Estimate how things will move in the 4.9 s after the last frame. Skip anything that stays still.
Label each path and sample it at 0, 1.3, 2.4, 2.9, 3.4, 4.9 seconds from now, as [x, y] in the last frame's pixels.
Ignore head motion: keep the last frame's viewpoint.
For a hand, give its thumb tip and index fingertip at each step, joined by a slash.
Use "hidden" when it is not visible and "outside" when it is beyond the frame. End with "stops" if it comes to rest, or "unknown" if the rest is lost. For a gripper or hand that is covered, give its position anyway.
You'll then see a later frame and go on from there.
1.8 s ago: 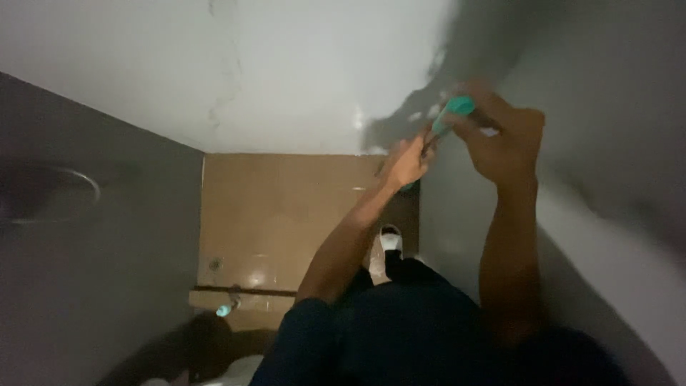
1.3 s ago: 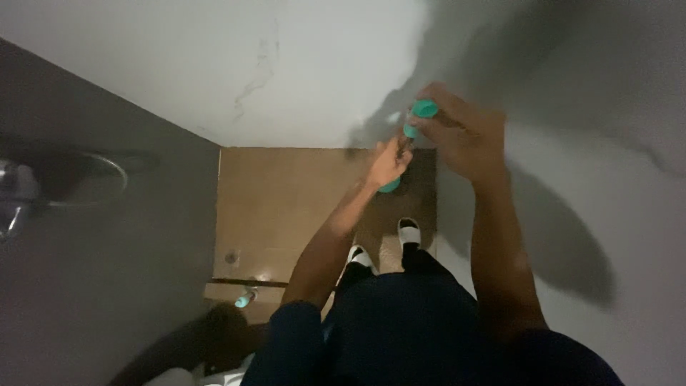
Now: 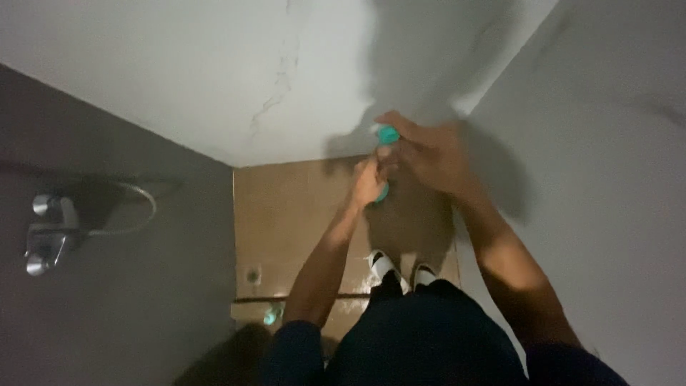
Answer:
teal spin mop with metal pole: [383, 167] [468, 193] [315, 228] [394, 205] [472, 199] outside
left hand: [385, 167]/[383, 149] [461, 185]/[456, 168] [327, 213]/[320, 194] [400, 197]/[398, 174] [468, 191]/[462, 166] outside
right hand: [389, 143]/[384, 116] [491, 181]/[498, 158] [307, 219]/[298, 198] [415, 187]/[408, 166] [494, 182]/[494, 154] outside

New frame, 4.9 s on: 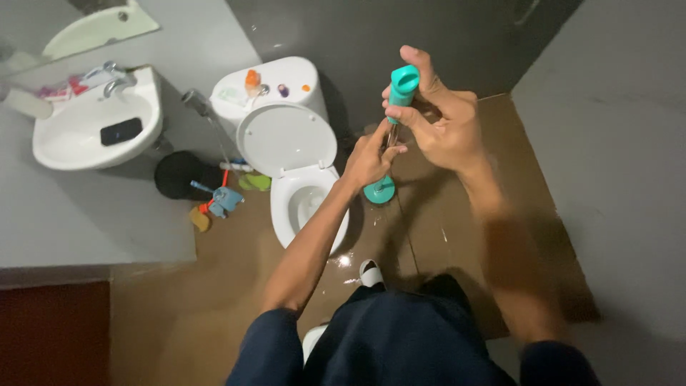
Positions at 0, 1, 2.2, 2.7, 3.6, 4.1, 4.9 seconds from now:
teal spin mop with metal pole: [390, 139] [341, 66] [341, 70] [389, 95] [422, 174] [434, 224] outside
left hand: [403, 150]/[395, 116] [357, 88]/[342, 64] [361, 88]/[349, 68] [405, 122]/[402, 92] [416, 183]/[427, 157] [426, 227]/[449, 212] outside
right hand: [391, 108]/[406, 49] [330, 21]/outside [331, 18]/outside [394, 34]/outside [437, 161]/[470, 129] [461, 229]/[501, 205] outside

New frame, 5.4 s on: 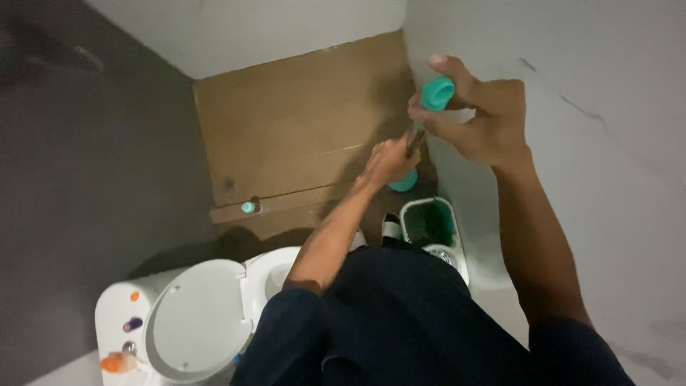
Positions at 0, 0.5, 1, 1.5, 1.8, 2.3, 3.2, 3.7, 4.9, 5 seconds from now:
teal spin mop with metal pole: [415, 144] [310, 157] [263, 177] [279, 171] [340, 150] [424, 131] [368, 148] [288, 170] [360, 141] [379, 132]
left hand: [415, 155]/[414, 129] [327, 167]/[318, 144] [281, 179]/[263, 154] [299, 175]/[284, 147] [352, 162]/[345, 134] [428, 145]/[420, 113] [378, 153]/[368, 151] [304, 171]/[293, 156] [374, 144]/[373, 137] [386, 135]/[390, 130]
right hand: [417, 114]/[434, 62] [283, 135]/[267, 93] [242, 160]/[221, 123] [269, 154]/[248, 124] [344, 114]/[333, 106] [447, 87]/[464, 38] [367, 124]/[371, 74] [271, 159]/[257, 122] [361, 120]/[343, 68] [384, 106]/[374, 52]

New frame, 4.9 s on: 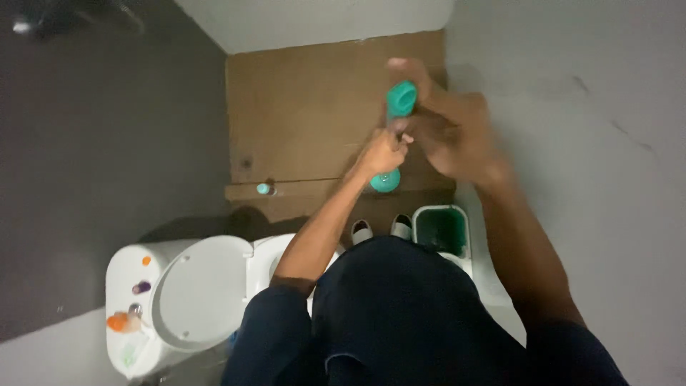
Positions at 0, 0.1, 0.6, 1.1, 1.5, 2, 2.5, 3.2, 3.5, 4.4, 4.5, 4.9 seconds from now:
teal spin mop with metal pole: [393, 142] [414, 135] [457, 115] [438, 149] [440, 134] [429, 115] [424, 125] [423, 125] [428, 113] [413, 162] [425, 148] [439, 102]
left hand: [404, 145]/[403, 138] [418, 138]/[422, 134] [462, 118]/[467, 111] [437, 160]/[446, 153] [439, 142]/[451, 133] [413, 128]/[421, 110] [422, 148]/[423, 140] [425, 148]/[427, 137] [432, 135]/[430, 128] [410, 177]/[418, 173] [408, 151]/[418, 148] [445, 104]/[445, 91]
right hand: [405, 121]/[398, 65] [431, 109]/[434, 53] [486, 89]/[514, 38] [440, 180]/[448, 162] [443, 173]/[451, 150] [418, 166]/[415, 154] [434, 142]/[434, 126] [416, 134]/[415, 130] [417, 115]/[416, 121] [419, 173]/[412, 167] [431, 167]/[423, 140] [446, 87]/[451, 50]

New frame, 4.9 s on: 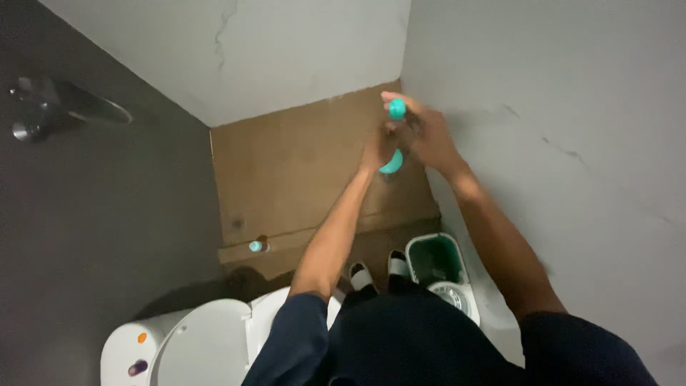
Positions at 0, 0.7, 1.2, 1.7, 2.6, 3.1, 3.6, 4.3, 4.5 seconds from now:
teal spin mop with metal pole: [393, 137] [393, 124] [342, 129] [263, 142] [358, 115] [399, 128] [356, 135] [265, 159] [279, 156]
left hand: [402, 138]/[400, 128] [397, 129]/[395, 117] [353, 126]/[348, 130] [276, 149]/[268, 133] [372, 111]/[370, 108] [412, 118]/[405, 117] [367, 127]/[359, 125] [279, 149]/[261, 134] [294, 144]/[282, 126]
right hand: [391, 125]/[387, 96] [398, 105]/[391, 81] [333, 111]/[327, 87] [261, 116]/[260, 111] [362, 72]/[354, 59] [392, 93]/[397, 73] [345, 103]/[348, 90] [252, 126]/[242, 112] [281, 120]/[273, 105]

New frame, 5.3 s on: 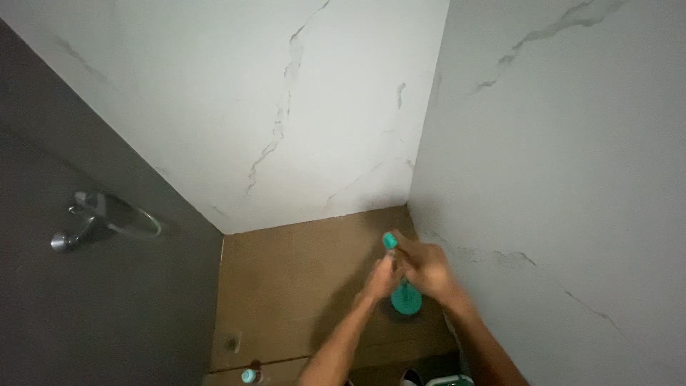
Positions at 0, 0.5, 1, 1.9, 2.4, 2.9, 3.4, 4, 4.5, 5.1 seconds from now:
teal spin mop with metal pole: [399, 271] [391, 273] [328, 286] [375, 272] [418, 268] [368, 272] [291, 283] [328, 268] [404, 252] [386, 254]
left hand: [404, 268]/[399, 260] [397, 267]/[390, 262] [338, 279]/[329, 270] [386, 271]/[381, 243] [425, 265]/[419, 250] [375, 274]/[371, 254] [299, 280]/[292, 258] [341, 263]/[335, 241] [417, 253]/[408, 249] [397, 252]/[387, 261]
right hand: [395, 256]/[389, 232] [379, 250]/[380, 233] [321, 263]/[322, 244] [394, 242]/[389, 227] [429, 244]/[425, 229] [370, 242]/[370, 226] [287, 254]/[283, 241] [337, 242]/[329, 221] [412, 223]/[410, 205] [385, 228]/[387, 206]

